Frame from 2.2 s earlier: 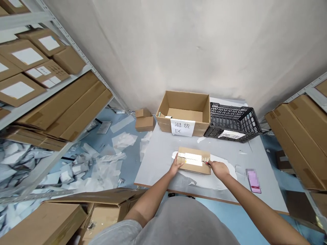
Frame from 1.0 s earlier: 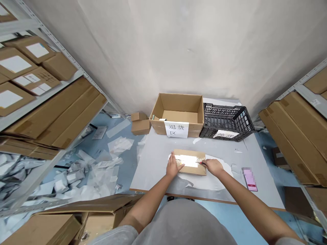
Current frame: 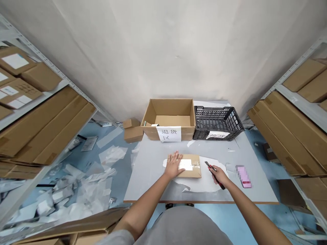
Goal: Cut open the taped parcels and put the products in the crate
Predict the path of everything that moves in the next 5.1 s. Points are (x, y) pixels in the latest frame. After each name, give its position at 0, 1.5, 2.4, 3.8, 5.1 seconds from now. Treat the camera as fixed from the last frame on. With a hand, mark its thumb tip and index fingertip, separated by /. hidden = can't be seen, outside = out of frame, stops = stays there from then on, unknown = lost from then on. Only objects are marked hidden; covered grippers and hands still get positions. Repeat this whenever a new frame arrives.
red and black utility knife: (215, 175) (206, 176) (205, 175) (204, 178) (205, 175)
left hand: (186, 168)/(182, 155) (193, 164)/(193, 154) stops
right hand: (211, 168)/(209, 170) (202, 166)/(202, 170) (201, 165)/(201, 169) (199, 170)/(200, 173) (200, 166)/(201, 170)

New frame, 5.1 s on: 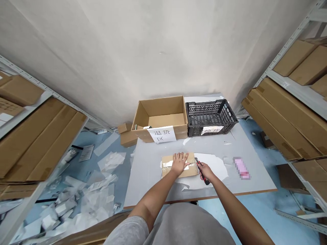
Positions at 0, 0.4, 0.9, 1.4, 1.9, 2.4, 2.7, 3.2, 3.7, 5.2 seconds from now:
red and black utility knife: (202, 171) (201, 175) (205, 176) (202, 170) (197, 164) (199, 168) (203, 168) (204, 175) (205, 177) (208, 181)
left hand: (189, 163)/(188, 153) (189, 163)/(188, 153) (189, 162)/(188, 153) (192, 175)/(191, 161) (193, 175)/(189, 163) (194, 173)/(189, 163) (195, 175)/(189, 163) (195, 175)/(190, 163) (195, 175)/(190, 164) (192, 179)/(188, 166)
right hand: (197, 163)/(198, 167) (196, 167)/(197, 170) (198, 168)/(199, 171) (198, 164)/(197, 164) (194, 163)/(193, 165) (194, 162)/(193, 163) (198, 161)/(197, 162) (199, 168)/(200, 171) (199, 169)/(201, 173) (200, 172)/(202, 177)

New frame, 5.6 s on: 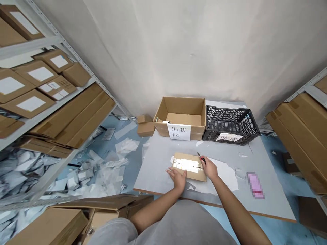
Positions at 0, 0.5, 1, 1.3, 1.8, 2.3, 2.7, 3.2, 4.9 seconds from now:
small taped cardboard parcel: (189, 167) (180, 170) (181, 172) (186, 174) (188, 175) stops
red and black utility knife: (203, 161) (199, 172) (200, 178) (203, 164) (207, 170) (210, 176) (213, 181) (213, 182) (210, 174)
left hand: (184, 169)/(169, 166) (180, 161)/(165, 155) (187, 165)/(178, 153) (190, 167)/(189, 155) (197, 174)/(197, 160) (199, 173)/(200, 164) (199, 173)/(200, 164) (200, 173)/(200, 164) (204, 186)/(200, 172)
right hand: (202, 160)/(201, 158) (195, 165)/(194, 166) (199, 168)/(196, 168) (198, 162)/(200, 160) (203, 173)/(205, 167) unknown

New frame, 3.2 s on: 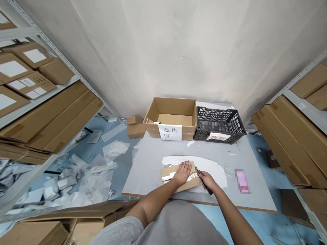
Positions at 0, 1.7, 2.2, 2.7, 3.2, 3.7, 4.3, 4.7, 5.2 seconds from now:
small taped cardboard parcel: (180, 177) (180, 177) (179, 176) (179, 168) stops
red and black utility knife: (203, 181) (201, 173) (200, 174) (199, 177) (202, 183) (202, 185) (201, 186) (202, 183) (200, 182)
left hand: (191, 173)/(192, 164) (196, 186)/(191, 172) (188, 187)/(189, 174) (192, 177)/(190, 170) (193, 170)/(191, 169) stops

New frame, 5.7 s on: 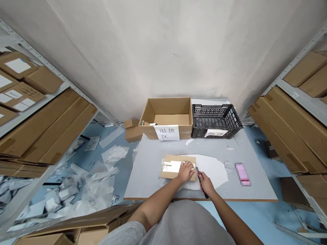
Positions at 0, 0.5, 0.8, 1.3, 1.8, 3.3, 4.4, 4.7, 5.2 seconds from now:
small taped cardboard parcel: (178, 168) (178, 167) (178, 167) (180, 167) (181, 168) (177, 173) (177, 178) stops
red and black utility knife: (202, 182) (201, 185) (206, 184) (197, 168) (199, 167) hidden (192, 162) stops
left hand: (195, 170)/(194, 169) (194, 168)/(193, 168) (192, 167)/(191, 165) (167, 163)/(165, 160) (166, 165)/(165, 160) (169, 159)/(167, 154) (178, 168)/(175, 157) (178, 169)/(176, 158) (180, 169)/(178, 158)
right hand: (199, 174)/(197, 177) (196, 176)/(195, 179) (202, 175)/(201, 179) (192, 165)/(196, 163) (193, 165)/(196, 164) unknown

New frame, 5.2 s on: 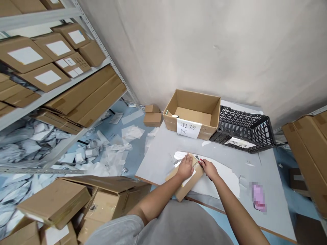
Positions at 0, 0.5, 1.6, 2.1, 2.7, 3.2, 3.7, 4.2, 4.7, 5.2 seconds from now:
small taped cardboard parcel: (185, 177) (185, 177) (186, 179) (189, 180) (188, 168) (193, 160) (191, 165) (196, 163) (196, 167) (196, 167)
red and black utility knife: (203, 167) (203, 167) (205, 169) (208, 168) (209, 166) (213, 171) (210, 170) (216, 175) (218, 181) (197, 167)
left hand: (192, 168)/(192, 156) (192, 167)/(192, 157) (194, 172)/(195, 161) (185, 174)/(174, 162) (180, 174)/(173, 160) (181, 171)/(176, 156) (185, 161)/(182, 159) (182, 171)/(180, 158) (183, 166)/(182, 161) (183, 166)/(183, 161)
right hand: (202, 161)/(200, 163) (202, 162)/(201, 165) (203, 161)/(202, 165) (202, 166)/(204, 164) (202, 167)/(205, 161) (207, 165)/(209, 165) (204, 165)/(208, 165) (215, 165)/(212, 170) (212, 176)/(215, 172) (196, 168)/(195, 166)

